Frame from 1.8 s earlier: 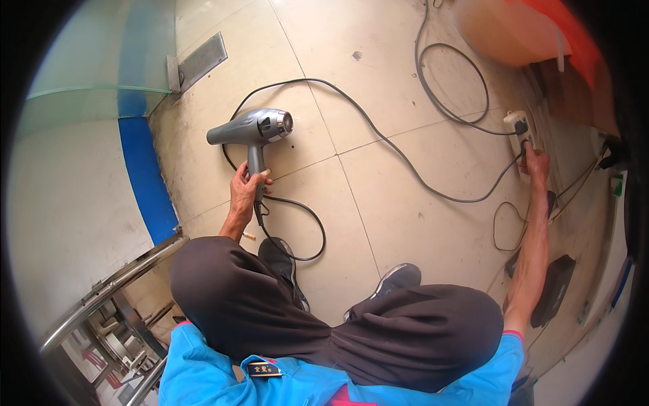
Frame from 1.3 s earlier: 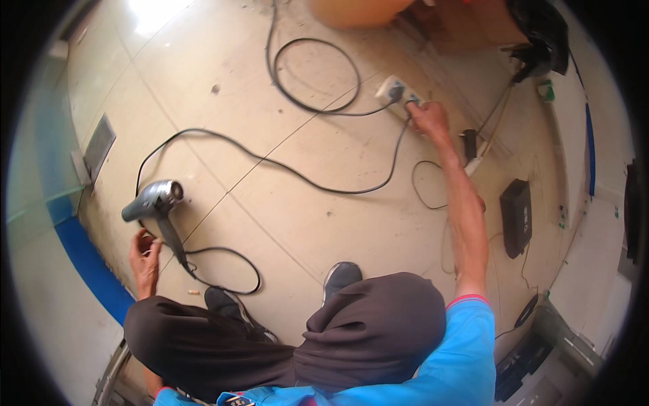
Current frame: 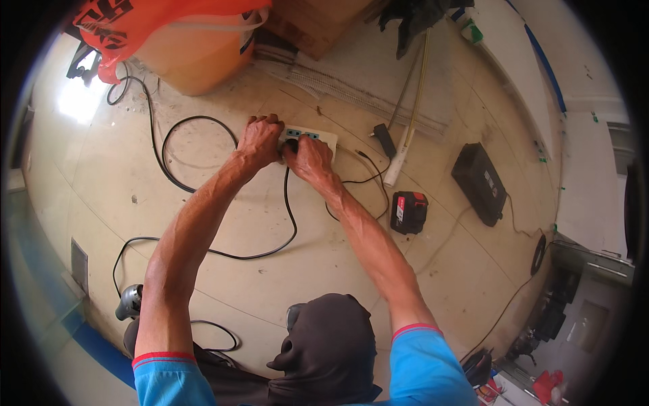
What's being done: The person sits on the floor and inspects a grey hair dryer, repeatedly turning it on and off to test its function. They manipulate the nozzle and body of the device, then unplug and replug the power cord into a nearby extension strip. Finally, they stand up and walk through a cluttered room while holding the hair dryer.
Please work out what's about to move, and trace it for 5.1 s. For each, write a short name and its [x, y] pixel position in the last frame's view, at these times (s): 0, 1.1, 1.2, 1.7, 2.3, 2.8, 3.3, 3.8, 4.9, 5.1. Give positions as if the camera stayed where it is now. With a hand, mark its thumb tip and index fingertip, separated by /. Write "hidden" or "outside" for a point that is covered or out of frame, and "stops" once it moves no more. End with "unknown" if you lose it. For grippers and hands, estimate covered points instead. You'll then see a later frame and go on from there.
black hair dryer plug with cord: [291, 147] [291, 146] [313, 145] [322, 147] [339, 164] [263, 287] [272, 275] stops
black power adapter: [384, 140] [384, 140] [384, 140] [384, 140] [384, 140] [384, 140] [384, 140] [386, 129] [330, 139] [325, 138]
left hand: [275, 148]/[280, 131] [284, 150]/[276, 145] [299, 146]/[295, 139] [312, 147]/[307, 138] [303, 148]/[303, 138] [281, 160]/[277, 121] [213, 199]/[214, 178] [198, 254]/[205, 247] [202, 269]/[210, 262] [202, 271]/[209, 264]
right hand: [285, 149]/[297, 153] [291, 144]/[303, 146] [301, 140]/[318, 143] [313, 141]/[331, 151] [341, 154]/[349, 167] [264, 284]/[274, 289] [420, 181]/[423, 184] [385, 133]/[397, 131] [339, 139]/[350, 130] [332, 138]/[344, 128]

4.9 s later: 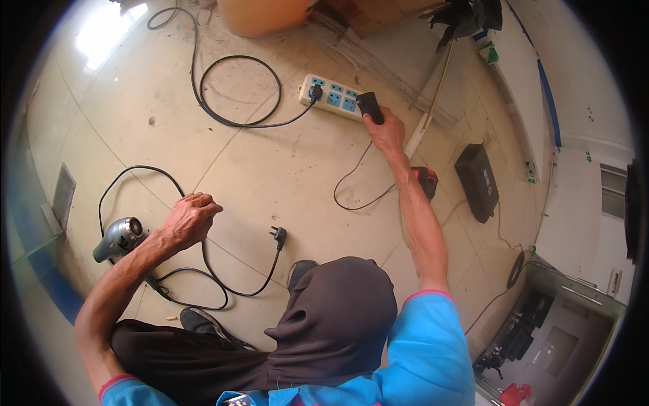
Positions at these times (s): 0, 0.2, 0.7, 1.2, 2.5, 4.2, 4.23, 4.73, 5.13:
black hair dryer plug with cord: [280, 235] [280, 235] [280, 235] [280, 235] [280, 235] [280, 235] [280, 235] [293, 230] [281, 238]
black power adapter: [371, 108] [368, 105] [360, 106] [365, 98] [348, 94] [341, 109] stops
left hand: [208, 218]/[218, 211] [207, 220]/[216, 214] [208, 227]/[217, 221] [206, 231]/[217, 226] [213, 230]/[224, 227] [157, 275]/[146, 275] [160, 273]/[147, 273] [152, 260]/[151, 268] [158, 275]/[155, 274]
right hand: [366, 115]/[375, 110] [360, 113]/[370, 108] [357, 109]/[366, 110] [361, 100]/[369, 112] [339, 95]/[361, 84] [322, 141]/[324, 133] [307, 168]/[306, 160] [280, 280]/[278, 269] [258, 228]/[259, 226]

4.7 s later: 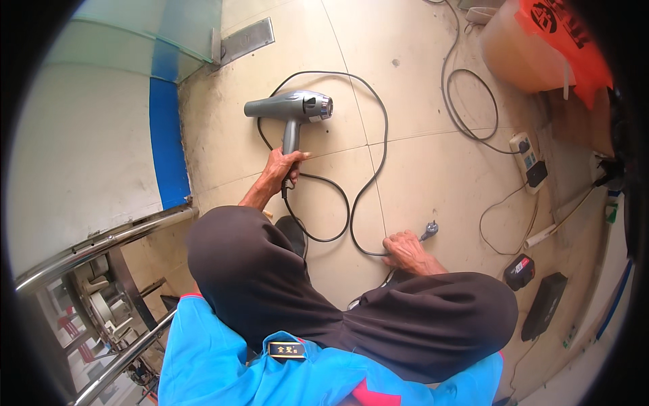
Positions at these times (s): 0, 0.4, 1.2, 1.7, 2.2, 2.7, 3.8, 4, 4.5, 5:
grey hair dryer: [292, 108] [308, 109] [371, 147] [366, 165] [364, 171] stops
left hand: [304, 153]/[295, 158] [315, 167]/[306, 164] [344, 215]/[341, 198] [353, 213]/[352, 204] [352, 220]/[351, 210] [350, 224]/[351, 209] [351, 223]/[347, 208] [352, 223]/[347, 207] [351, 222]/[348, 207] [352, 223]/[347, 212]
right hand: [386, 258]/[392, 249] [424, 205]/[423, 204] [398, 174]/[397, 169] [393, 177]/[390, 191] [390, 185]/[390, 190] [386, 197]/[399, 183] [389, 195]/[406, 176] [389, 194]/[405, 175] [390, 192]/[406, 175] [391, 187]/[404, 188]

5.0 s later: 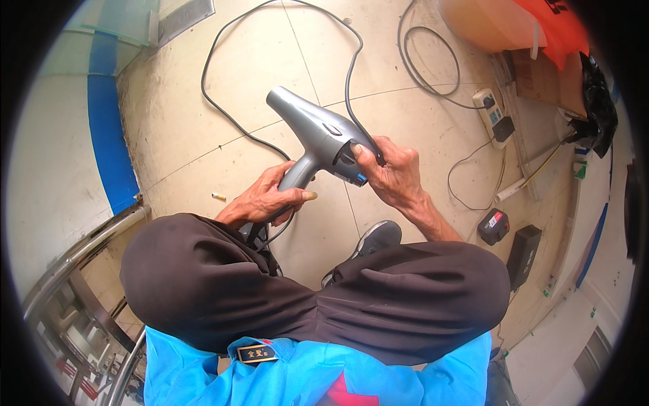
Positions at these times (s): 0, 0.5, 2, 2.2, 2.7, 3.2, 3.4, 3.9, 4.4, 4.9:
grey hair dryer: [323, 135] [323, 143] [320, 149] [319, 142] [317, 132] [318, 139] [316, 139] [314, 141] [315, 137] [315, 132]
black hair dryer plug with cord: hidden hidden [377, 200] [373, 196] [370, 199] [371, 202] [368, 203] [368, 202] [353, 202] [352, 196]
left hand: [314, 194]/[307, 183] [314, 195]/[307, 187] [317, 189]/[308, 192] [318, 190]/[310, 186] [319, 187]/[311, 174] [317, 184]/[310, 181] [316, 182]/[307, 183] [314, 177]/[309, 182] stops
right hand: [354, 149]/[367, 150] [355, 147]/[373, 165] [360, 149]/[365, 167] [358, 149]/[363, 161] [351, 160]/[359, 148] [349, 158]/[359, 158] [349, 157]/[356, 156] [351, 149]/[356, 156] [348, 148]/[351, 157] [351, 151]/[353, 151]

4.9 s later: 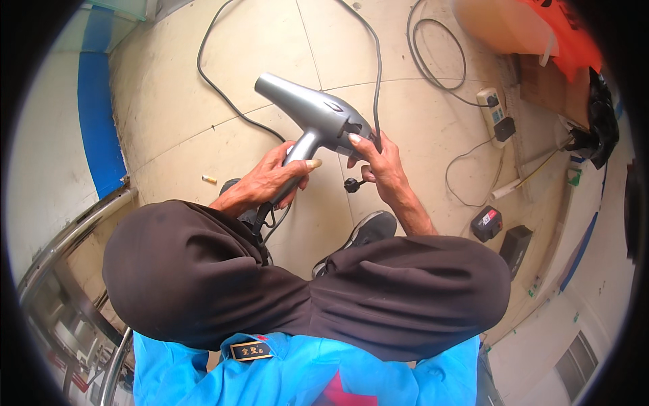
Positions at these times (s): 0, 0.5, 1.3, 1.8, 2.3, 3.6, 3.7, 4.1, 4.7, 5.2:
grey hair dryer: [317, 116] [317, 109] [311, 105] [310, 101] [309, 103] [314, 104] [314, 104] [312, 105] [314, 105] [315, 101]
black hair dryer plug with cord: [352, 185] [359, 182] [372, 178] [369, 171] [360, 174] [372, 169] [372, 170] [376, 169] [366, 177] [362, 178]
left hand: [318, 162]/[307, 163] [313, 161]/[311, 154] [315, 161]/[307, 148] [314, 159]/[307, 144] [310, 156]/[309, 144] [310, 159]/[311, 146] [311, 160]/[310, 147] [314, 162]/[308, 147] [315, 169]/[310, 148] [314, 167]/[309, 142]
right hand: [355, 138]/[355, 138] [363, 137]/[360, 131] [364, 130]/[359, 127] [355, 144]/[372, 115] [364, 131]/[372, 118] [376, 126]/[375, 118] [372, 127]/[374, 117] [360, 135]/[373, 117] [379, 121]/[365, 139] [377, 124]/[369, 127]

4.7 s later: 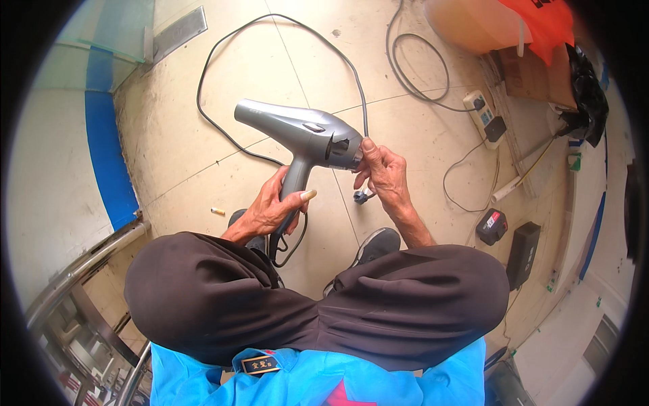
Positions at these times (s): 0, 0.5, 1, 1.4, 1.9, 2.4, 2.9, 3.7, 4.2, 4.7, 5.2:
grey hair dryer: [305, 135] [306, 131] [303, 133] [302, 132] [303, 129] [309, 124] [314, 125] [232, 95] hidden hidden hidden
black hair dryer plug with cord: [361, 196] [357, 197] [353, 199] [352, 202] [351, 203] [349, 217] [359, 220] [392, 386] hidden hidden hidden
left hand: [312, 193]/[307, 175] [311, 192]/[306, 169] [313, 192]/[305, 171] [312, 193]/[305, 171] [313, 193]/[303, 166] [308, 193]/[298, 156] [296, 183]/[295, 146] [266, 266]/[235, 195] unknown
right hand: [366, 142]/[358, 160] [364, 146]/[360, 148] [360, 150]/[358, 154] [361, 148]/[359, 158] [362, 148]/[356, 156] [368, 142]/[347, 155] [367, 150]/[359, 162] [409, 230]/[402, 210] unknown

